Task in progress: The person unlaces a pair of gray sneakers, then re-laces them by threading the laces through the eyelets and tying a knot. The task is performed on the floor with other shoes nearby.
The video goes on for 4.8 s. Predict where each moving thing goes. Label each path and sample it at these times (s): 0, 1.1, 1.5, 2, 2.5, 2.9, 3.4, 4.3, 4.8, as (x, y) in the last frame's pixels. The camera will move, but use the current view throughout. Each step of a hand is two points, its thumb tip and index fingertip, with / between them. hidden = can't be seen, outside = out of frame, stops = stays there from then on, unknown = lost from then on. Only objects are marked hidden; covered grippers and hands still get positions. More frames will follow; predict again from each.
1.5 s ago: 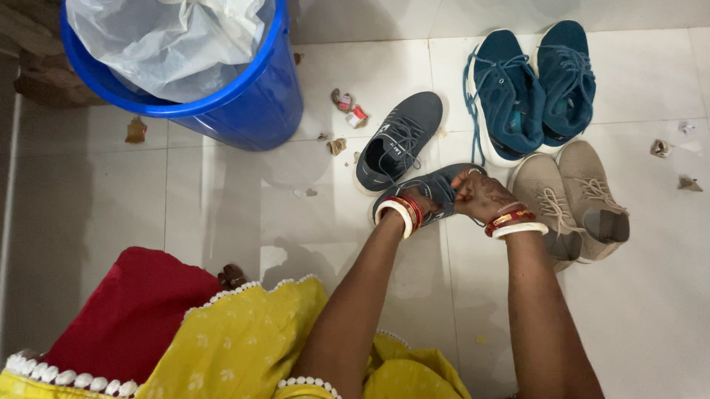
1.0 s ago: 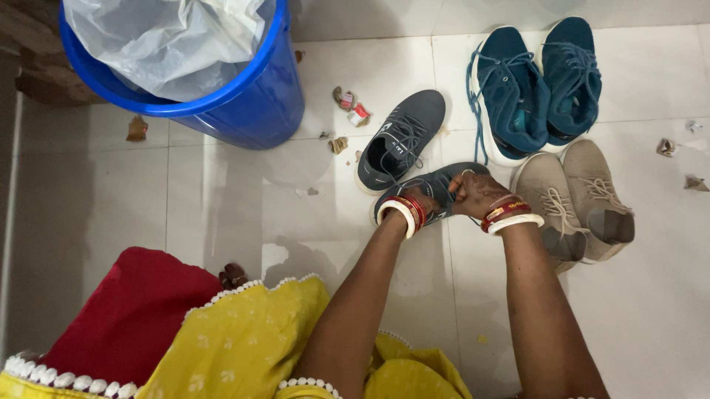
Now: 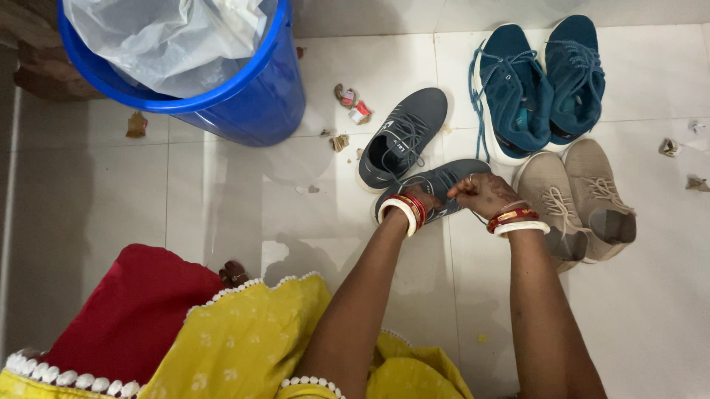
left hand: (442, 204)/(424, 198) (440, 205)/(423, 198) (441, 206)/(423, 201) (436, 211)/(424, 204) (442, 209)/(422, 190) (444, 203)/(420, 187) (449, 198)/(419, 190) (437, 191)/(415, 192) (429, 189)/(418, 197)
right hand: (460, 201)/(455, 197) (457, 203)/(456, 192) (450, 201)/(447, 190) (455, 196)/(453, 187) (453, 197)/(452, 189) (456, 199)/(455, 191) (456, 200)/(465, 199) outside/(703, 158) (464, 178)/(461, 171)

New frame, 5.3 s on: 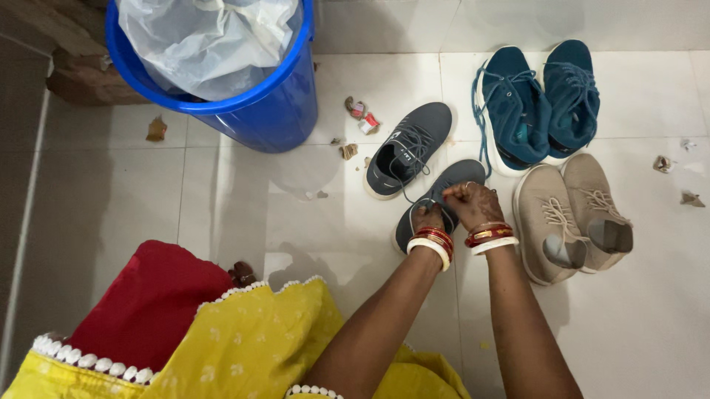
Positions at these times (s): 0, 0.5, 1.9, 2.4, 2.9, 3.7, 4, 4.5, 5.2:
gray sneaker: (443, 199) (440, 202) (432, 202) (431, 206) (430, 207) (430, 210) (431, 209) (439, 213) (445, 209)
left hand: (436, 205)/(431, 206) (421, 204)/(433, 205) (417, 203)/(431, 201) (424, 204)/(433, 207) (422, 201)/(430, 213) (425, 200)/(428, 205) (423, 199)/(429, 204) (428, 202)/(427, 210) (443, 213)/(425, 202)
right hand: (448, 198)/(447, 194) (441, 198)/(446, 196) (430, 202)/(431, 201) (431, 204)/(427, 198) (429, 203)/(431, 193) (430, 199)/(429, 197) (429, 200)/(431, 196) (480, 139)/(481, 136) (475, 166)/(477, 153)

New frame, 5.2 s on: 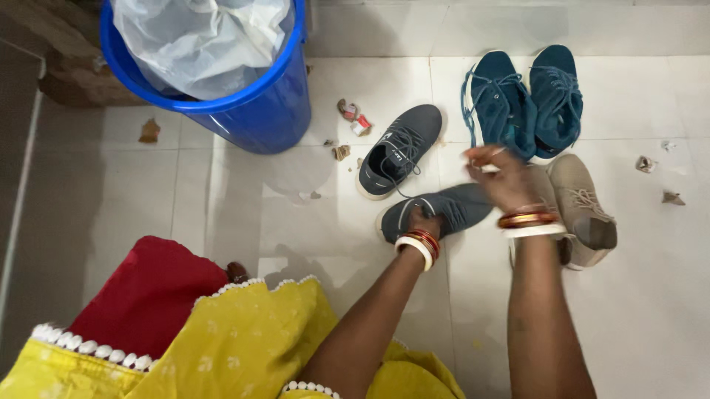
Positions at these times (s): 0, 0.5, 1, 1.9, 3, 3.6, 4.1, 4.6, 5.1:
gray sneaker: (440, 212) (447, 223) (454, 217) (476, 227) (453, 215) (451, 215) stops
left hand: (438, 216)/(421, 206) (446, 221)/(434, 202) (445, 214)/(436, 196) (450, 176)/(448, 169) (450, 234)/(438, 212) (450, 230)/(445, 221) (447, 232)/(441, 219) (449, 227)/(439, 227) (450, 226)/(444, 225)
right hand: (467, 168)/(470, 156) (450, 191)/(450, 185) (531, 162)/(521, 164) (605, 167)/(588, 163) (469, 221)/(465, 217) (469, 224)/(468, 212) (465, 224)/(466, 213) stops

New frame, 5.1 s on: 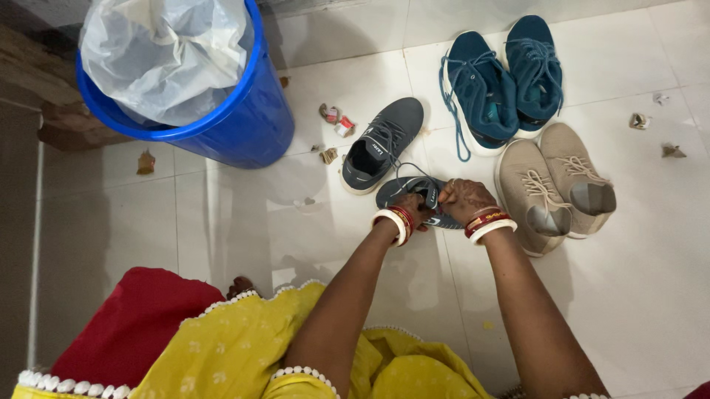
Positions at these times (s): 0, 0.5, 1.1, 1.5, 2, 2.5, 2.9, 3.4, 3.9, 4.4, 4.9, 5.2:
gray sneaker: (429, 202) (430, 196) (425, 195) (413, 186) (419, 183) (422, 206) (423, 210) (426, 212) (418, 208) (423, 199) stops
left hand: (435, 213)/(429, 214) (428, 198)/(429, 200) (425, 199)/(431, 198) (414, 195)/(417, 194) (413, 187)/(419, 190) (387, 201)/(381, 188) (423, 151)/(420, 161) (452, 153)/(453, 160) (410, 135)/(419, 137) (423, 204)/(421, 210) (438, 177)/(439, 172) (433, 163)/(430, 165)
right hand: (444, 207)/(444, 202) (435, 208)/(436, 202) (437, 219)/(426, 207) (552, 151)/(557, 145) (568, 145)/(573, 139) (553, 130)/(552, 128) (542, 113)/(542, 103) (494, 111)/(494, 100) (415, 192)/(420, 184) (444, 181)/(437, 173) (449, 179)/(445, 173) (446, 174)/(450, 167)

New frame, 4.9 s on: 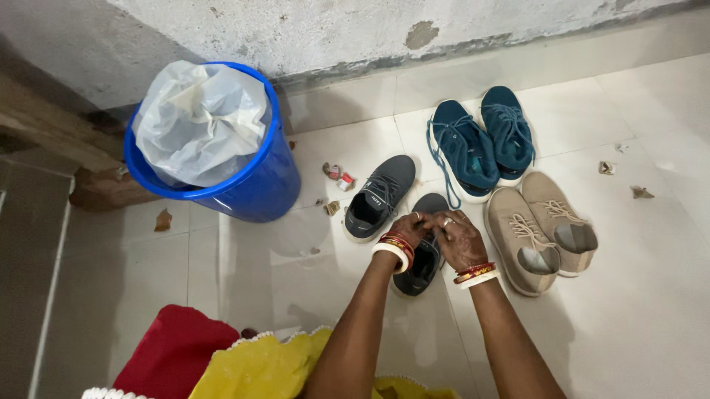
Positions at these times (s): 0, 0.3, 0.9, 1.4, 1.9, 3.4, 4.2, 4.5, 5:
gray sneaker: (422, 246) (419, 244) (421, 241) (419, 241) (416, 232) (417, 235) stops
left hand: (427, 224)/(427, 220) (421, 212)/(418, 214) (388, 215)/(385, 215) (402, 225)/(399, 228) (388, 211)/(392, 213) (418, 222)/(409, 216) (419, 227)/(417, 221) stops
right hand: (435, 226)/(431, 221) (433, 221)/(435, 215) (467, 253)/(459, 254) (443, 248)/(442, 249) (450, 229)/(449, 231) (422, 223)/(423, 216) (432, 219)/(428, 214) stops

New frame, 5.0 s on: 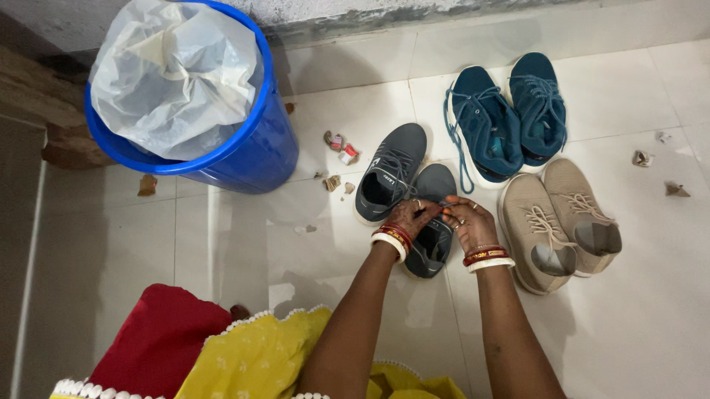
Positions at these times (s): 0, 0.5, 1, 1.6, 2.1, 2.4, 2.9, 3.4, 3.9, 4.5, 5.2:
gray sneaker: (430, 222) (430, 224) (428, 226) (429, 229) (428, 227) (428, 229) (428, 228) (431, 225) (435, 220) (438, 218) (439, 153)
gray sneaker: (390, 172) (390, 172) (390, 172) (390, 172) (390, 172) (390, 172) (390, 172) (390, 172) (390, 172) (393, 166) (397, 128)
left hand: (438, 210)/(433, 209) (431, 211)/(428, 210) (432, 215)/(429, 211) (431, 210)/(426, 206) (429, 212)/(431, 210) (430, 212)/(433, 210) (430, 213)/(431, 210) (423, 207)/(419, 208) (414, 206)/(414, 207) (402, 198)/(390, 188) (411, 167)/(413, 160)
right hand: (454, 207)/(451, 200) (444, 215)/(437, 211) (441, 216)/(435, 210) (438, 214)/(437, 209) (435, 215)/(436, 213) (434, 216)/(435, 212) (434, 218)/(433, 212) (456, 218)/(457, 211) (464, 219)/(467, 216) (457, 238)/(464, 227) (457, 168)/(464, 164)

